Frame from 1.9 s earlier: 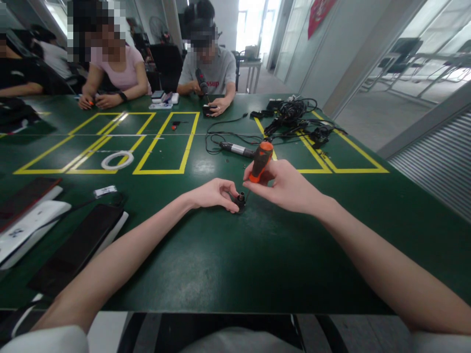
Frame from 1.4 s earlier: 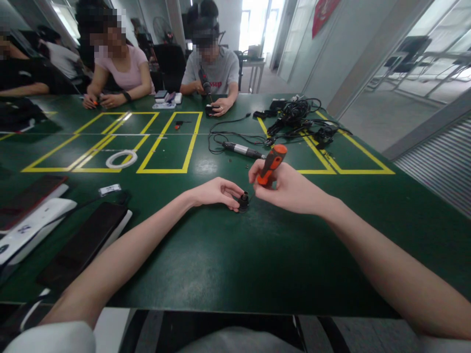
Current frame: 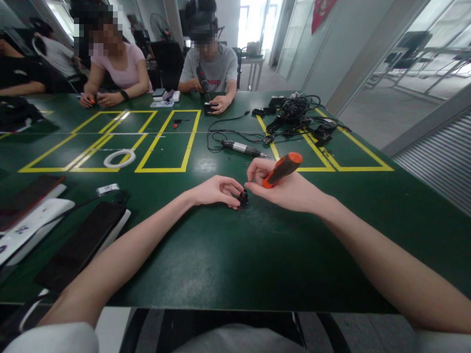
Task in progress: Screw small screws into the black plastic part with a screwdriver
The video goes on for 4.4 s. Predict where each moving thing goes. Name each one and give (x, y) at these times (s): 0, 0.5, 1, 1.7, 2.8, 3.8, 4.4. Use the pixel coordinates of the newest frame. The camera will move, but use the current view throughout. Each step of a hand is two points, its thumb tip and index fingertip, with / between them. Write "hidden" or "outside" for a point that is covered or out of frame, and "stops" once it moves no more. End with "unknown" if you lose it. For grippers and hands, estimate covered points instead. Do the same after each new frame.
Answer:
orange and black screwdriver: (277, 175) (262, 165) (274, 172) (264, 166) (265, 165) (263, 165) (269, 171)

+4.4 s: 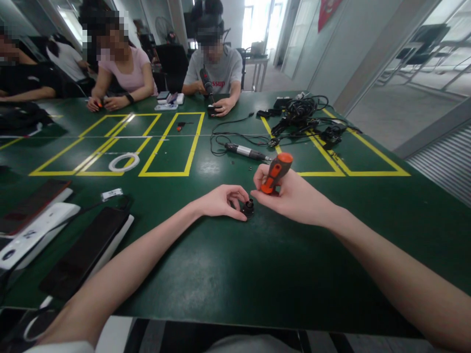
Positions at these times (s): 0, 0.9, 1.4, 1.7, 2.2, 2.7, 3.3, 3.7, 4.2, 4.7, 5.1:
orange and black screwdriver: (274, 177) (269, 181) (271, 175) (264, 168) (273, 177) (277, 177) (274, 175) (280, 179) (270, 175) (264, 181) (261, 181)
left hand: (247, 223)/(248, 204) (249, 217)/(246, 205) (247, 215)/(251, 192) (245, 216)/(251, 200) (246, 218)/(251, 202) (248, 217)/(247, 205) stops
right hand: (252, 195)/(261, 194) (252, 195)/(256, 193) (253, 192)/(257, 189) (251, 191)/(255, 191) (254, 193)/(256, 192) (255, 193)/(257, 191) (258, 194)/(255, 188) (256, 195)/(257, 191) (258, 196)/(255, 192) (255, 204)/(261, 201) (256, 205)/(252, 188)

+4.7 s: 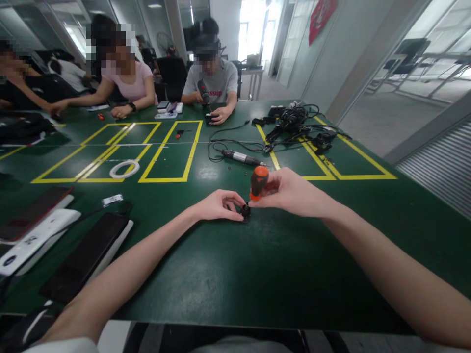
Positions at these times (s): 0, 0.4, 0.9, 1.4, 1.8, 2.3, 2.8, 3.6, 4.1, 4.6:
orange and black screwdriver: (258, 185) (255, 185) (258, 173) (261, 177) (268, 180) (276, 179) (280, 183) (280, 183) (282, 182) (277, 183)
right hand: (250, 207)/(255, 204) (250, 208)/(247, 193) (255, 170)/(253, 183) (254, 189)/(247, 161) (271, 161)/(258, 169) (278, 151)/(281, 176) (283, 158)/(280, 188) (276, 153)/(280, 183) (281, 153)/(286, 188) (276, 152)/(268, 187)

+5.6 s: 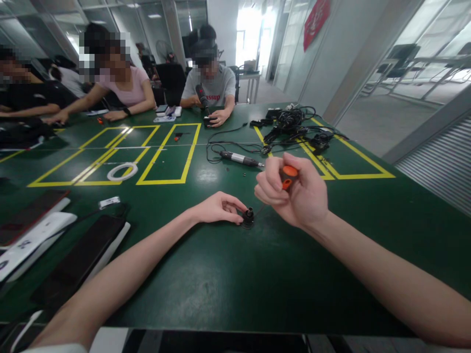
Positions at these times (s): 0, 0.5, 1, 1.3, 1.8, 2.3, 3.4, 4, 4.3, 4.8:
right hand: (283, 149)/(282, 186) (286, 151)/(282, 183) (285, 158)/(281, 177) (278, 153)/(282, 187) (281, 158)/(276, 178) (276, 161)/(274, 178) (277, 157)/(278, 185) (281, 159)/(275, 176) (277, 156)/(273, 180) (277, 155)/(273, 174)

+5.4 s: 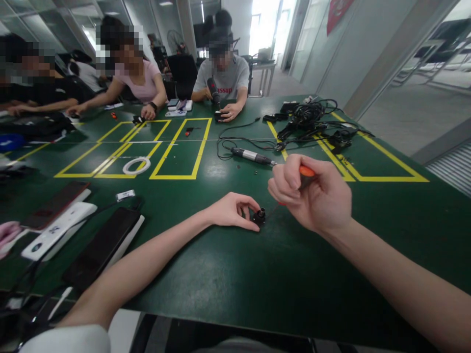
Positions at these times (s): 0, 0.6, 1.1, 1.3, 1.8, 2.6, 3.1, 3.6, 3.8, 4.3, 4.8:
left hand: (261, 233)/(261, 215) (266, 232)/(259, 213) (266, 231)/(260, 216) (266, 231)/(260, 217) (266, 230)/(260, 217) (265, 228)/(262, 214) (265, 231)/(261, 212) (265, 230)/(262, 214) (262, 230)/(264, 207) (256, 229)/(260, 210) (253, 227)/(261, 210)
right hand: (296, 153)/(302, 187) (304, 158)/(306, 183) (304, 157)/(306, 183) (297, 158)/(305, 175) (303, 164)/(301, 177) (299, 162)/(298, 187) (299, 164)/(297, 180) (301, 164)/(297, 182) (297, 156)/(305, 190) (301, 159)/(299, 184) (301, 154)/(302, 184)

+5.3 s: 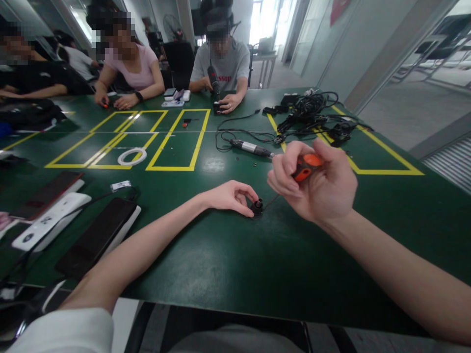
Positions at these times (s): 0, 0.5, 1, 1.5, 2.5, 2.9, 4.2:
right hand: (317, 133)/(304, 170) (318, 141)/(299, 164) (309, 140)/(296, 168) (313, 132)/(302, 174) (318, 139)/(296, 165) (317, 141)/(296, 163) (312, 143)/(296, 168)

